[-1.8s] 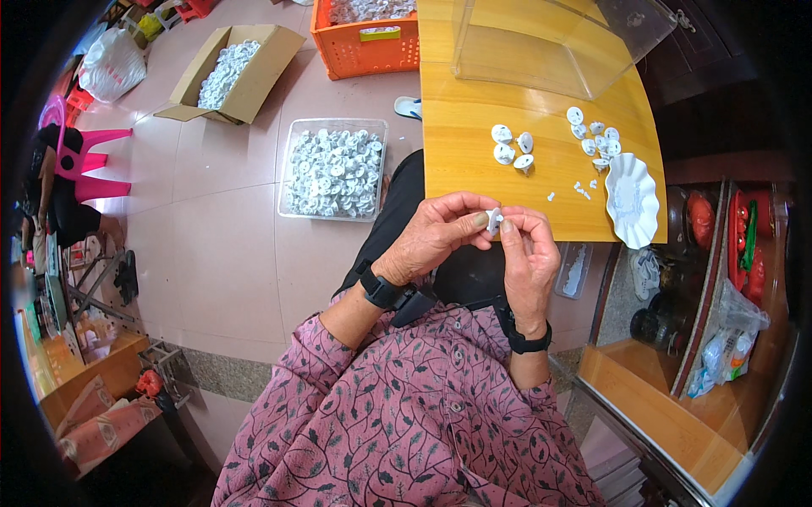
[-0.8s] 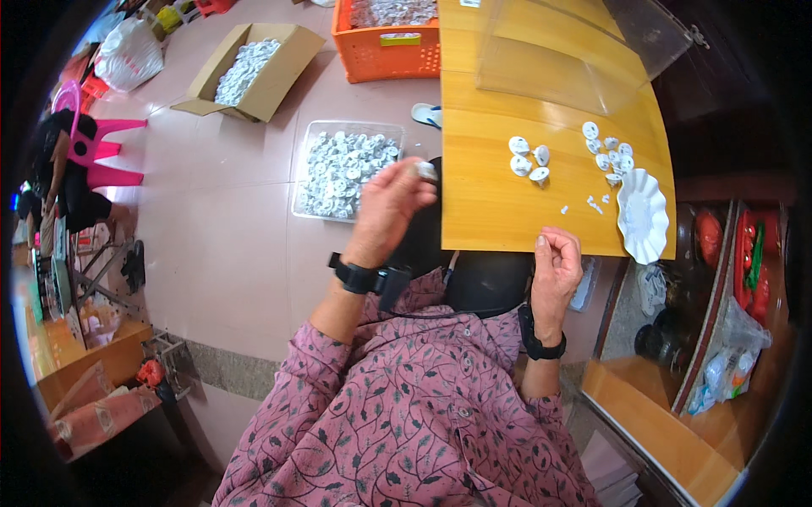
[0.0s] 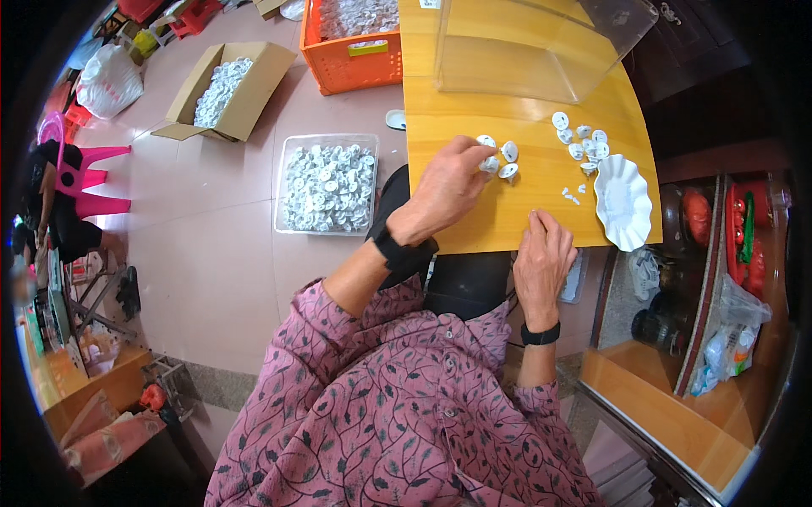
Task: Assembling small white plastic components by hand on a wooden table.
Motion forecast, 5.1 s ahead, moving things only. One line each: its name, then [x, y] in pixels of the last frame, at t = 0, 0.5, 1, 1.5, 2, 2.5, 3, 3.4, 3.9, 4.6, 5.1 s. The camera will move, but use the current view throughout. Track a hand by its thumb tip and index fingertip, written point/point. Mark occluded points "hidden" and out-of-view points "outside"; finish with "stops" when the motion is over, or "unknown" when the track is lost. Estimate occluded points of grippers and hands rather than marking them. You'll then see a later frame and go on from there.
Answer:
white plastic disc component: [490, 164] [486, 182] [482, 201] [481, 224] [482, 231] [481, 231] [477, 233] [479, 232] [479, 234] [339, 159] hidden
small white plastic pin: [524, 226] [517, 237] [508, 235] [496, 233] hidden hidden hidden [482, 230] hidden hidden hidden
left hand: [483, 169]/[488, 151] [485, 182]/[485, 171] [474, 201]/[482, 189] [463, 218]/[483, 208] [465, 223]/[484, 215] [469, 226]/[485, 216] [468, 227]/[481, 219] [466, 224]/[481, 218] [470, 228]/[481, 220] [328, 168]/[337, 168] [405, 161]/[411, 159]
right hand: [526, 236]/[536, 215] [515, 254]/[520, 237] [516, 251]/[517, 248] [501, 236]/[502, 235] [495, 231]/[496, 230] [492, 233]/[497, 233] [491, 234]/[492, 235] [495, 232]/[496, 233] [490, 234]/[494, 234] [523, 238]/[524, 238] [567, 218]/[571, 193]

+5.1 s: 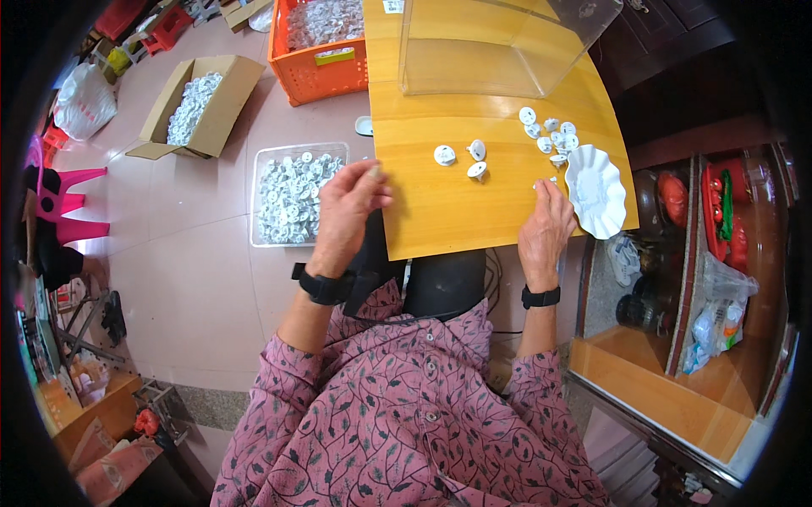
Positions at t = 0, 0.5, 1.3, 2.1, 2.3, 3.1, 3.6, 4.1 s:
white plastic disc component: [444, 155] [453, 159] [450, 188] [452, 221] [454, 225] [452, 231] stops
small white plastic pin: hidden hidden [501, 223] [484, 237] [478, 241] [457, 237] [453, 239] hidden
left hand: [374, 168]/[380, 165] [449, 171]/[455, 151] [445, 193]/[446, 185] [436, 217]/[455, 206] [436, 219]/[454, 208] [437, 223]/[458, 213] stops
right hand: [539, 211]/[541, 186] [505, 234]/[501, 219] [513, 248]/[511, 225] [505, 249]/[508, 244] [487, 244]/[490, 242] [468, 239]/[475, 234] stops

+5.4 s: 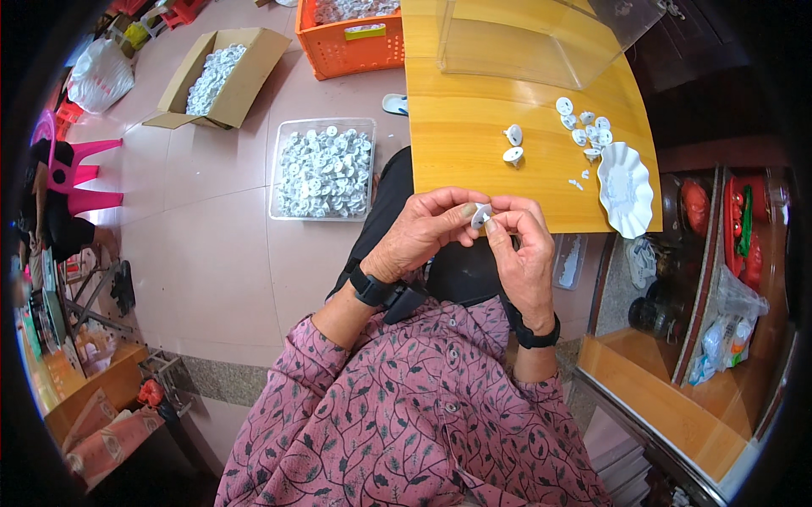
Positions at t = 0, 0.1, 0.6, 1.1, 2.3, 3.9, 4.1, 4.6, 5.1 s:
white plastic disc component: [513, 155] [513, 155] [513, 155] [513, 155] [513, 155] [513, 155] [511, 155] [485, 200] [485, 204]
left hand: [465, 206]/[483, 199] [466, 207]/[484, 200] [472, 212]/[485, 206] [470, 206]/[487, 202] [470, 209]/[483, 201] [319, 143]/[329, 143] [394, 156]/[405, 151] [476, 186]/[488, 184] [472, 193]/[483, 188]
right hand: [493, 222]/[497, 220] [494, 222]/[499, 220] [497, 221]/[504, 221] [502, 224]/[508, 223] [493, 219]/[503, 218] [524, 192]/[526, 179] [514, 175]/[518, 151] [489, 211]/[494, 193] [588, 210]/[596, 194]

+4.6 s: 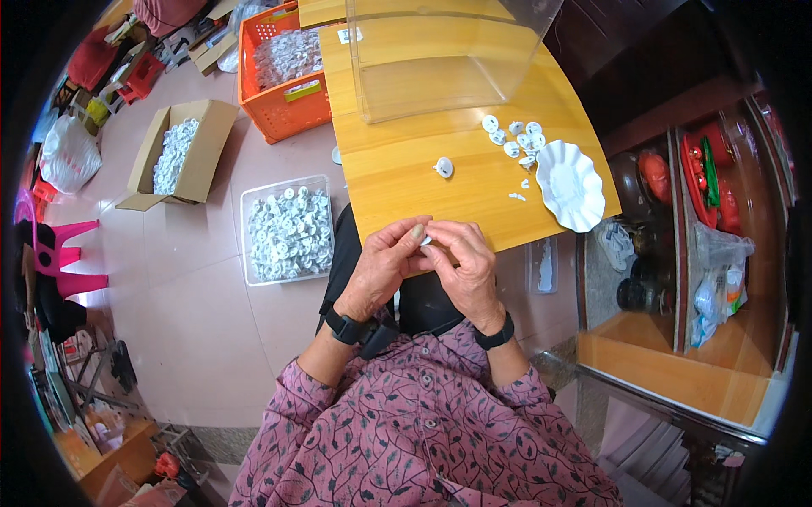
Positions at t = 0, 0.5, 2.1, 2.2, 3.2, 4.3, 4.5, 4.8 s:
small white plastic pin: [514, 195] [514, 195] [474, 249] [475, 250] hidden [449, 244] [447, 245] [440, 245]
left hand: [416, 226]/[430, 221] [413, 234]/[425, 225] [412, 235]/[428, 218] [412, 236]/[429, 219] [438, 259]/[440, 252] [422, 244]/[435, 229] stops
right hand: [432, 247]/[432, 230] [536, 218]/[541, 199] [485, 261]/[480, 243] [485, 261]/[481, 245] [451, 258]/[456, 252] [453, 248]/[457, 249] stops

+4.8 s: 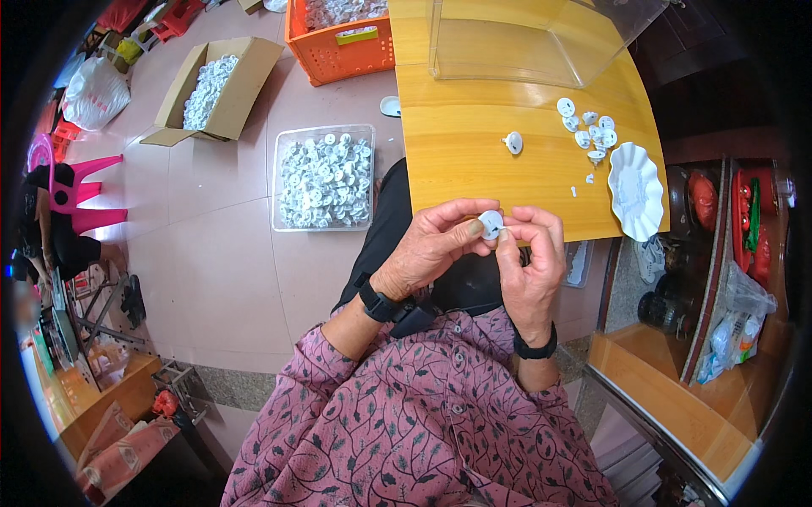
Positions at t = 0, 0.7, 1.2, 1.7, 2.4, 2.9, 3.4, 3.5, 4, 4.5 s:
left hand: [476, 222]/[494, 205] [479, 228]/[494, 210] [481, 236]/[492, 213] [480, 240]/[490, 219] [480, 242]/[488, 222] [483, 240]/[491, 222] [478, 234]/[486, 219] stops

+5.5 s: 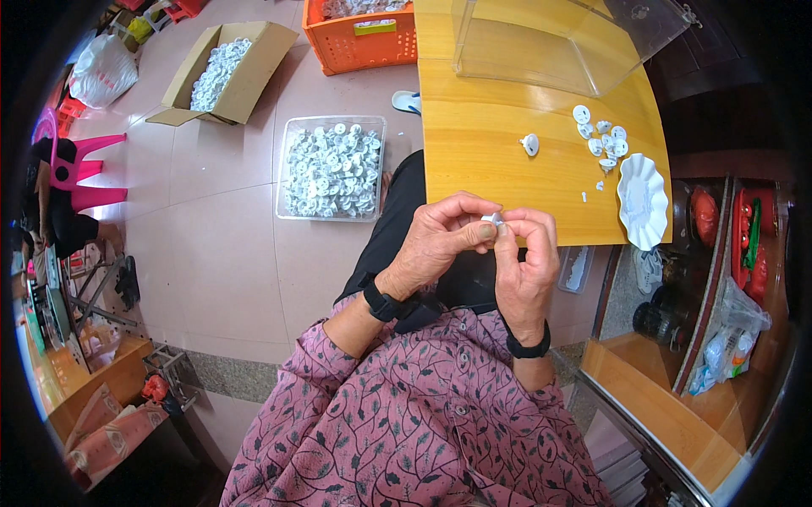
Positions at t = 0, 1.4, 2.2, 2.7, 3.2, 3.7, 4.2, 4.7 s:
white plastic disc component: [492, 221] [496, 218] [421, 182] hidden hidden hidden hidden hidden
white plastic disc component: [530, 144] [530, 144] [530, 144] [530, 144] [534, 144] [531, 148] [516, 169] [514, 205]
small white plastic pin: [584, 196] [584, 196] [584, 196] [566, 206] [550, 214] [548, 215] hidden hidden
left hand: [490, 228]/[497, 210] [491, 224]/[498, 208] [408, 179]/[416, 164] [328, 152]/[330, 147] [524, 154]/[522, 134] [526, 148]/[520, 137] [518, 168]/[499, 164] [501, 197]/[499, 200]
right hand: [503, 226]/[511, 229] [506, 224]/[512, 226] [536, 219]/[539, 212] [584, 220]/[588, 197] [550, 235]/[552, 216] [559, 232]/[561, 224] [537, 251]/[547, 226] [533, 252]/[534, 242]

